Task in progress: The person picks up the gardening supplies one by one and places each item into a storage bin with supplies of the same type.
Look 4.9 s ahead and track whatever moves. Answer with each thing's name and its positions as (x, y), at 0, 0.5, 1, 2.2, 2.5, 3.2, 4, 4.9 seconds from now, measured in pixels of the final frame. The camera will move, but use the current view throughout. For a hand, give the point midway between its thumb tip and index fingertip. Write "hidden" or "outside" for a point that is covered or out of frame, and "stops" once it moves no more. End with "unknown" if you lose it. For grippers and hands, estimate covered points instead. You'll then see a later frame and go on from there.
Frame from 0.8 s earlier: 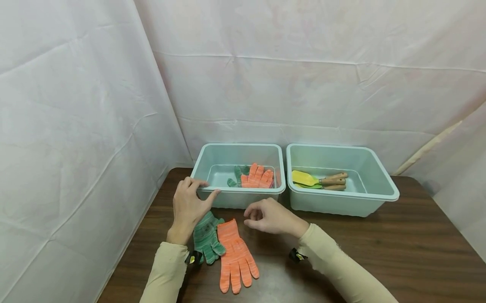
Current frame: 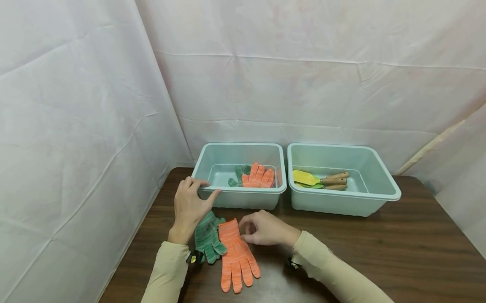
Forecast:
orange knit glove: (236, 253) (236, 253) (236, 253) (237, 256) (237, 255) (238, 250) (239, 241) (236, 234)
right hand: (239, 236) (235, 242) (234, 247) (235, 249) (235, 247) (237, 241) (240, 233) (238, 226)

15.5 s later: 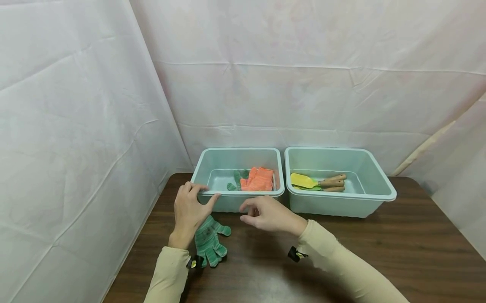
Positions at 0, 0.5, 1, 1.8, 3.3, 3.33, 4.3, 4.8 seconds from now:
green knit glove: (209, 239) (209, 239) (209, 239) (209, 239) (214, 238) (214, 238) (223, 231) (227, 228)
right hand: (239, 219) (236, 228) (230, 239) (221, 251) (224, 246) (224, 245) (229, 232) (231, 226)

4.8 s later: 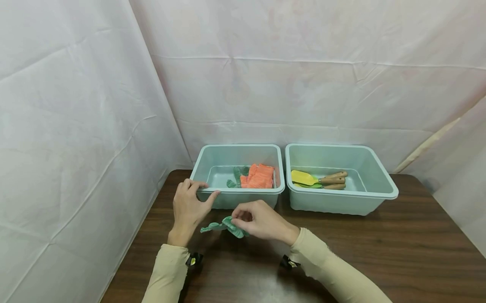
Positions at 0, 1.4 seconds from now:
green knit glove: (226, 226) (230, 212)
right hand: (230, 225) (235, 213)

